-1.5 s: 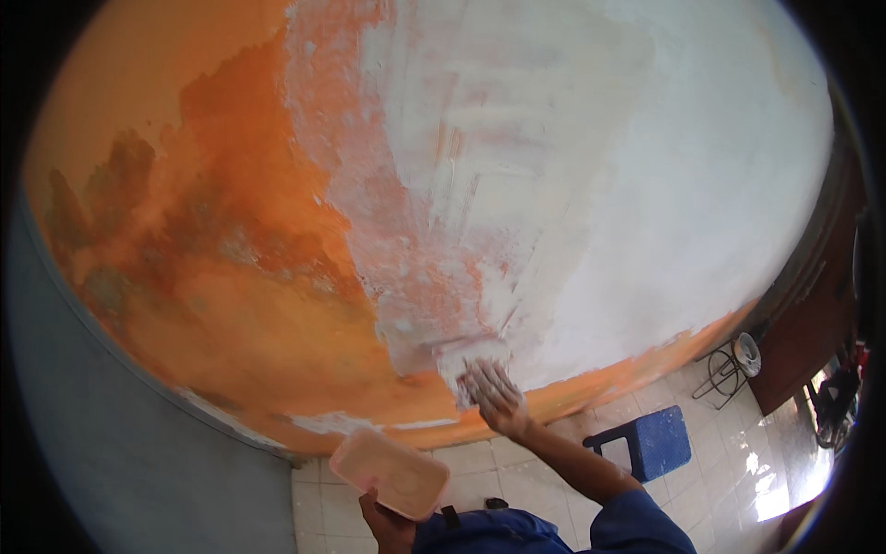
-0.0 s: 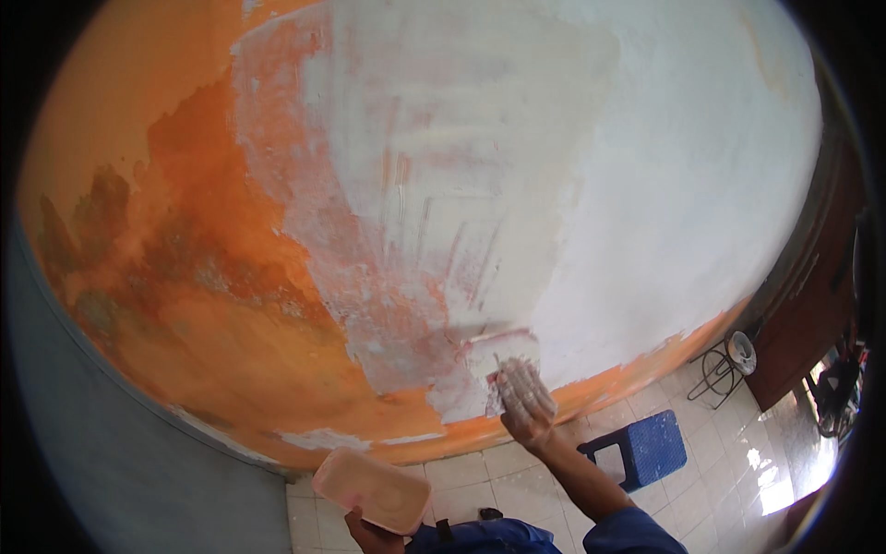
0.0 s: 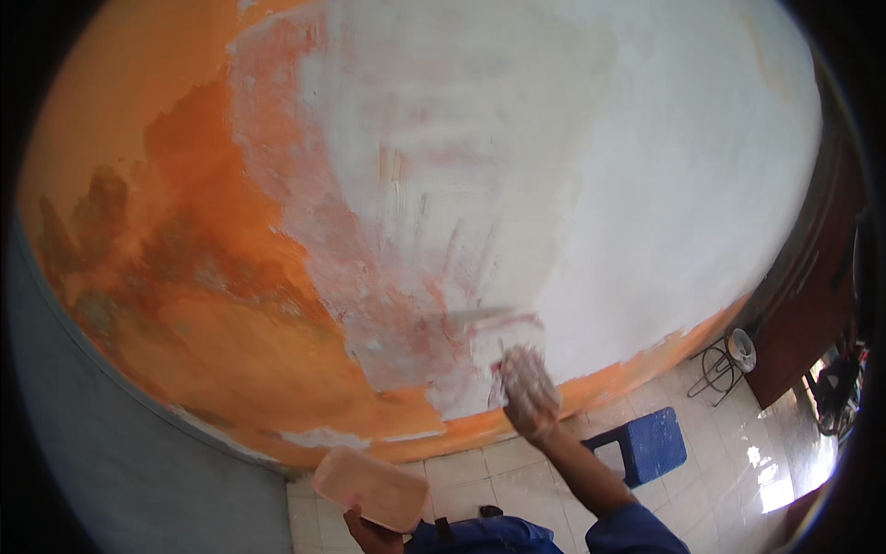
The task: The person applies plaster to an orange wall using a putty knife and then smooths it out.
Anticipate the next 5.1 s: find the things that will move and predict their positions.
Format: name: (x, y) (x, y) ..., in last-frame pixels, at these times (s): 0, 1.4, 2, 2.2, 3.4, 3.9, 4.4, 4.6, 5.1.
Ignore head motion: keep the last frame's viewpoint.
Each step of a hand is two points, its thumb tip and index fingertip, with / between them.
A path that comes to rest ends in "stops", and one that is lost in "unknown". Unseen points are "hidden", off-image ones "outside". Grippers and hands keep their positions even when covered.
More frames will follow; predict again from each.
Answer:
wide red putty knife coated in plaster: (508, 349) (522, 332) (464, 384) (507, 358) (470, 365) (498, 328) (489, 390) (503, 341) (484, 401)
right hand: (517, 360)/(510, 348) (529, 355)/(520, 342) (478, 411)/(468, 395) (504, 381)/(505, 365) (474, 387)/(461, 371) (494, 358)/(489, 347) (496, 405)/(487, 395) (507, 368)/(497, 355) (489, 416)/(480, 405)

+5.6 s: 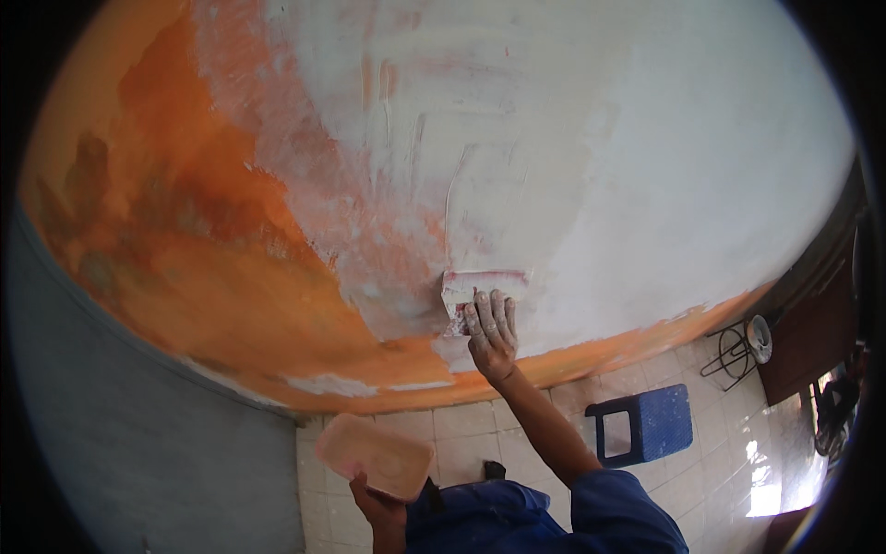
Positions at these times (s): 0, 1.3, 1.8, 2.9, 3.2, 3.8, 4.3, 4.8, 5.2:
wide red putty knife coated in plaster: (482, 298) (539, 307) (488, 231) (417, 48) (412, 233) (498, 34) (477, 26) (386, 253) (424, 11)
pink plastic tray: (375, 456) (382, 437) (384, 437) (373, 427) stops
left hand: (359, 474)/(363, 450) (369, 452)/(375, 431) (367, 451)/(376, 428) (357, 439)/(369, 416) (353, 435)/(368, 411) (357, 433)/(375, 419) (356, 438)/(372, 428) stops
right hand: (482, 326)/(468, 307) (537, 323)/(542, 314) (503, 283)/(480, 254) (497, 105)/(441, 67) (432, 287)/(409, 262) (519, 102)/(482, 52) (516, 91)/(479, 28) (431, 287)/(400, 261) (459, 74)/(424, 16)

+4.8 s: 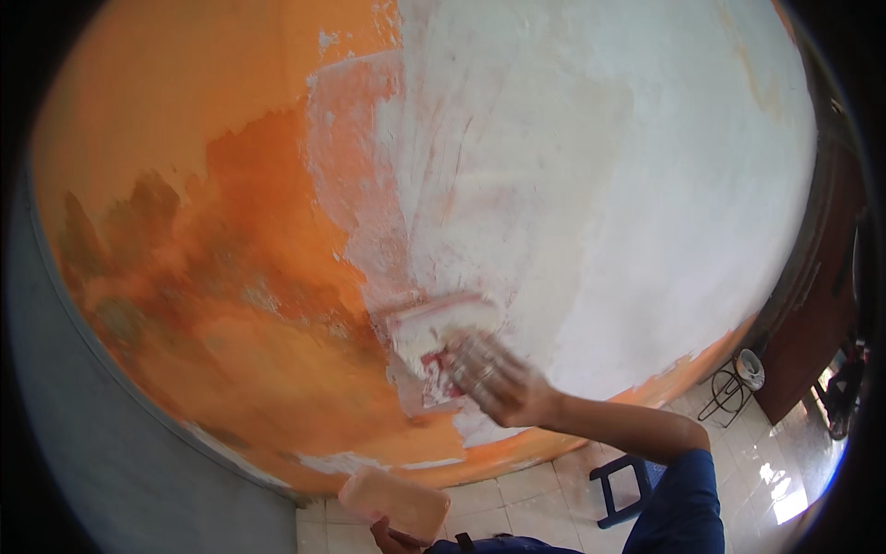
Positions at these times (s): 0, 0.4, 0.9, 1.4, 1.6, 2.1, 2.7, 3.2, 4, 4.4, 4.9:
wide red putty knife coated in plaster: (443, 342) (480, 144) (453, 339) (506, 222) (476, 355) (551, 168) (541, 295) (475, 333) (523, 350) (587, 128) (604, 77)
right hand: (479, 368)/(458, 348) (502, 199)/(483, 151) (484, 361)/(469, 335) (521, 281)/(505, 236) (500, 389)/(482, 362) (570, 229)/(554, 178) (559, 324)/(554, 288) (497, 363)/(481, 337) (552, 356)/(538, 342) (609, 187)/(596, 154) (635, 130)/(620, 91)

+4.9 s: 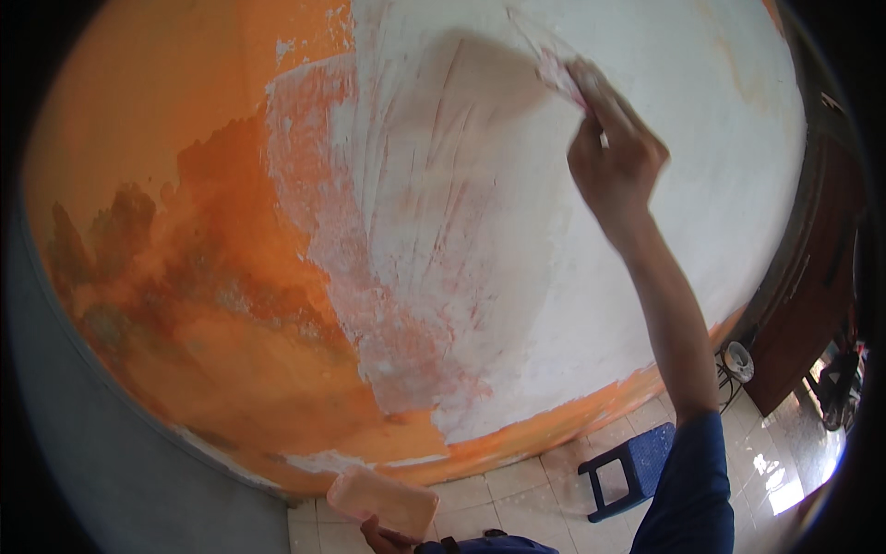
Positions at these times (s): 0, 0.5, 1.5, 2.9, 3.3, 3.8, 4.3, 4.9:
wide red putty knife coated in plaster: (551, 64) (425, 340) (410, 90) (439, 365) (493, 250) (524, 106) (416, 295) (371, 339)
pink plastic tray: (382, 503) (374, 507) (372, 503) (365, 508) (369, 506) (371, 504) (365, 509) (357, 502)
left hand: (371, 515)/(386, 508) (361, 517)/(377, 505) (359, 514)/(376, 509) (353, 520)/(371, 513) (358, 516)/(374, 508) (361, 518)/(377, 511) (355, 520)/(378, 517) (346, 512)/(363, 510)
right hand: (586, 115)/(566, 76) (473, 339)/(450, 324) (452, 144)/(415, 107) (478, 372)/(461, 350) (519, 295)/(504, 269) (553, 168)/(540, 128) (464, 313)/(437, 290) (393, 374)/(373, 350)

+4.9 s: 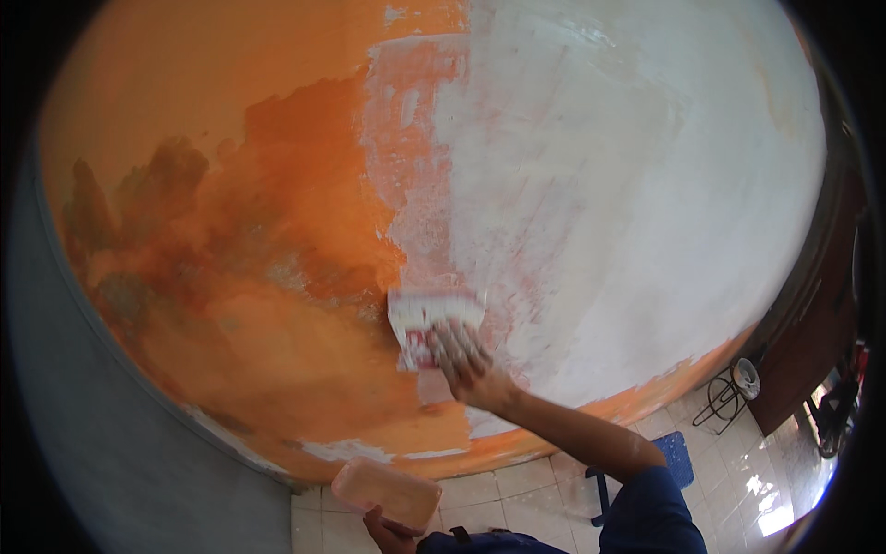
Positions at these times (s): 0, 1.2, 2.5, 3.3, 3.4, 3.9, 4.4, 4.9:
wide red putty knife coated in plaster: (433, 325) (526, 124) (433, 364) (515, 205) (547, 137) (483, 353) (496, 354) (530, 216)
left hand: (375, 505)/(392, 502) (376, 497)/(390, 490) (374, 489)/(384, 479) (380, 495)/(392, 486) (384, 494)/(395, 487) (383, 497)/(396, 488) (389, 496)/(403, 489) (389, 498)/(404, 491)
right hand: (452, 363)/(436, 337) (559, 179)/(542, 143) (475, 386)/(447, 360) (550, 252)/(534, 221) (579, 207)/(562, 161) (532, 378)/(513, 354) (523, 379)/(512, 355) (545, 276)/(537, 239)

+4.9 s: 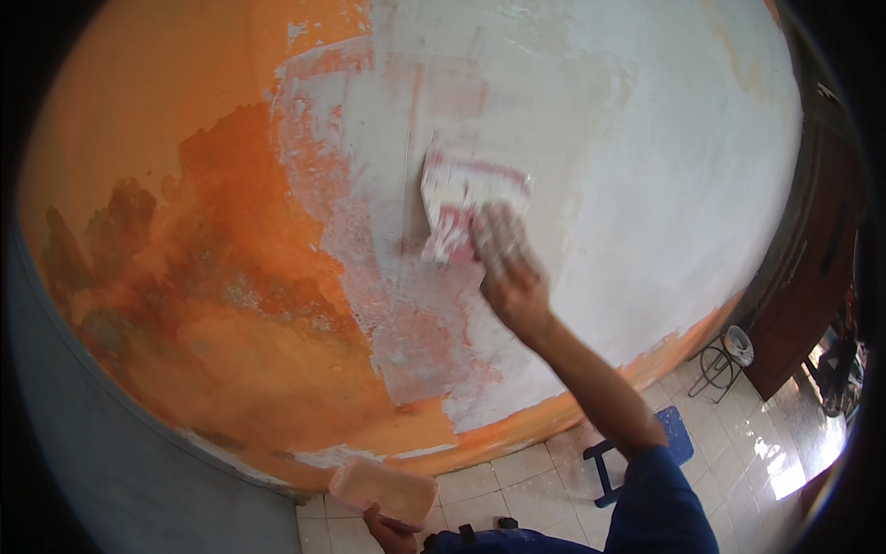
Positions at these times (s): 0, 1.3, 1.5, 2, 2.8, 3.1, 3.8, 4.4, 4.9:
wide red putty knife coated in plaster: (471, 206) (493, 329) (500, 336) (468, 216) (427, 255) (402, 359) (345, 202) (393, 208) (424, 380)
pink plastic tray: (383, 492) (375, 494) (379, 495) (376, 497) (370, 498) (362, 500) (354, 500) (354, 500) (363, 495)
left hand: (373, 501)/(389, 493) (365, 508)/(370, 489) (366, 510)/(372, 490) (364, 511)/(368, 491) (360, 510)/(366, 486) (350, 511)/(369, 501) (344, 510)/(362, 510) (346, 510)/(366, 514) (352, 506)/(372, 511)
right hand: (495, 267)/(478, 230) (498, 357)/(496, 346) (518, 335)/(516, 324) (462, 258)/(456, 224) (438, 294)/(417, 257) (429, 384)/(400, 360) (402, 253)/(358, 218) (460, 242)/(421, 210) (454, 372)/(436, 352)

